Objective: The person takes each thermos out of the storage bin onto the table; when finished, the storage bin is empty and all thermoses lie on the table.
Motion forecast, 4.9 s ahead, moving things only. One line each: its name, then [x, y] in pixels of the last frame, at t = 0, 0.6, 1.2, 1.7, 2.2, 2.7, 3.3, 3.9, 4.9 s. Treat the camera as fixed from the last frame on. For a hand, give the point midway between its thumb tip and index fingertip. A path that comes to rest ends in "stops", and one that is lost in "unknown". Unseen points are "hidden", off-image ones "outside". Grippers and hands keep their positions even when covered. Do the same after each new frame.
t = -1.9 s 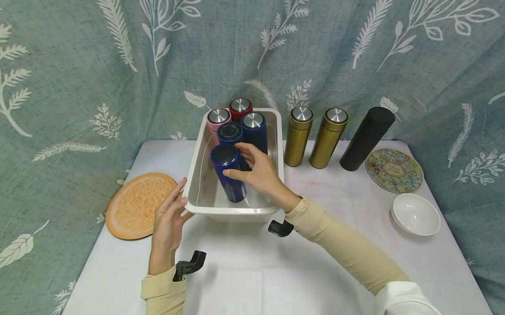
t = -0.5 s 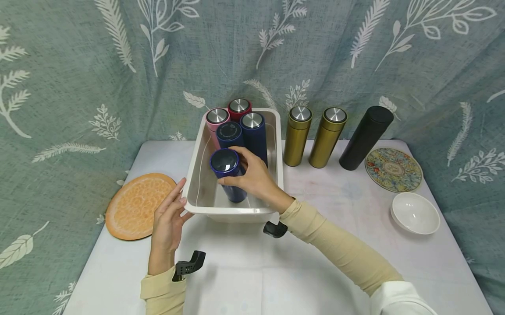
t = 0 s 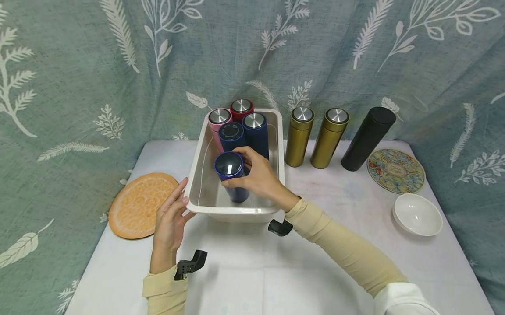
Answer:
glossy royal blue thermos: [233, 176] [236, 177] [236, 167] [248, 155] [286, 132] [332, 130] [358, 146] [369, 163] [373, 165]
right hand: [219, 168] [223, 164] [227, 153] [240, 138] [282, 115] [332, 108] [358, 125] [370, 143] [376, 147]

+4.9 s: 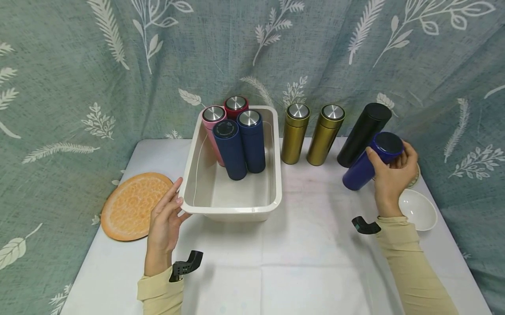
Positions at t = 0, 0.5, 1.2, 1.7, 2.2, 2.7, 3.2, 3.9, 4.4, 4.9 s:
right hand: [372, 144] [371, 144] [371, 143] [372, 143] [379, 139] [384, 133] [364, 127] [313, 117] [272, 112] [254, 112]

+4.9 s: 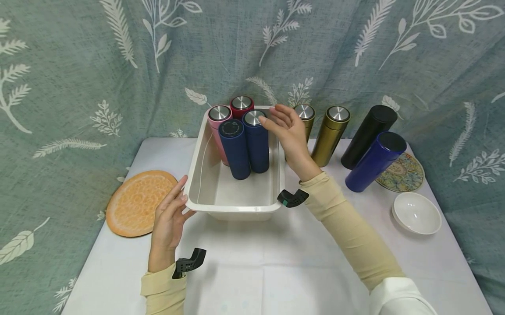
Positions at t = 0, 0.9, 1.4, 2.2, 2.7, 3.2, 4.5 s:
navy thermos with silver lid: [257, 142] [257, 142] [257, 142] [257, 143] [257, 143] [259, 143] [267, 123]
right hand: [260, 112] [251, 119] [248, 121] [244, 122] [244, 123] [246, 122] [259, 96]

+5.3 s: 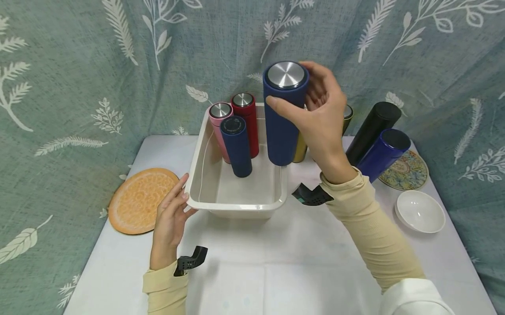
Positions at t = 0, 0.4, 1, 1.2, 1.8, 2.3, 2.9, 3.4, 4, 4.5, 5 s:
navy thermos with silver lid: [283, 116] [306, 120] [332, 136] [337, 141] [335, 155] [337, 160] [336, 160] [336, 159] [337, 159] [335, 158] [331, 162]
right hand: [276, 83] [302, 88] [331, 106] [334, 114] [333, 129] [334, 138] [334, 138] [335, 138] [335, 139] [335, 139] [337, 133]

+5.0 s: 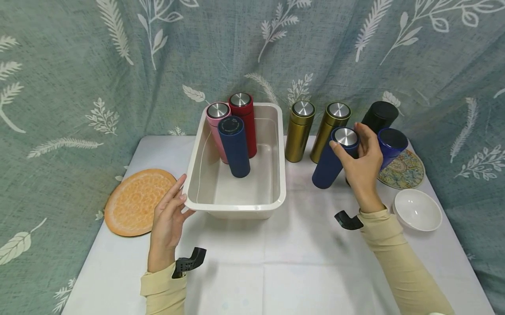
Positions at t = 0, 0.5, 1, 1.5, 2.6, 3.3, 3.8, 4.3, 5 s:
right hand: [335, 133] [330, 125] [312, 122] [299, 117] [251, 106] [230, 115] [223, 123] [223, 125] [222, 128]

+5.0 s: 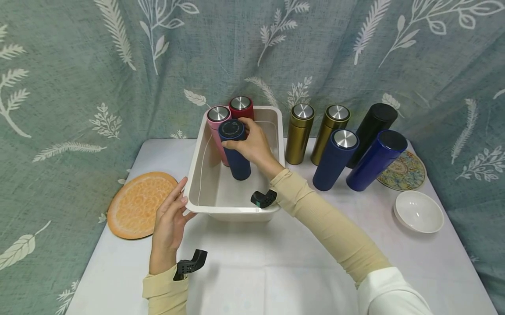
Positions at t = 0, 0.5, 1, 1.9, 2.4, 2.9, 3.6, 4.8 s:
navy thermos with dark top: [236, 151] [236, 151] [236, 152] [239, 152] [240, 148] [238, 140] [242, 134] [299, 119]
right hand: [222, 131] [222, 131] [221, 133] [224, 133] [225, 127] [223, 118] [229, 108] [296, 89]

